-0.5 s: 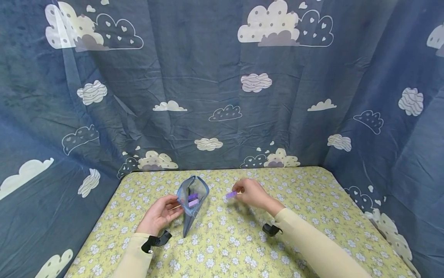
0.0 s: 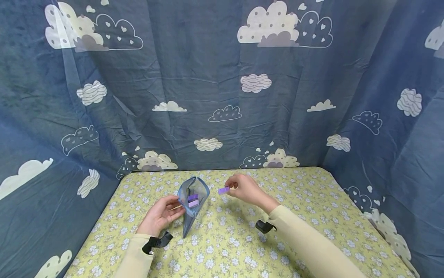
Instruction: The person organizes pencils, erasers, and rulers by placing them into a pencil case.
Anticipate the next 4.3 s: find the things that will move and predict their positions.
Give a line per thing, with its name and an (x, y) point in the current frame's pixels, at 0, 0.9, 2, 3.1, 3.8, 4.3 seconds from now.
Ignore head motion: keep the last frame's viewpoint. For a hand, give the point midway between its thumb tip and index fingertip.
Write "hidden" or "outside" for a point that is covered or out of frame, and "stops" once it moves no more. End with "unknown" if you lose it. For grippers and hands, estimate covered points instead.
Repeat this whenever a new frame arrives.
purple eraser: (223, 191) (200, 195) hidden hidden hidden hidden
blue mesh pencil case: (192, 203) (192, 203) (195, 207) (199, 208) stops
left hand: (186, 196) (187, 196) (192, 197) (204, 199) (214, 208) (216, 215)
right hand: (233, 189) (210, 193) (208, 199) (236, 193) (242, 199) (246, 203)

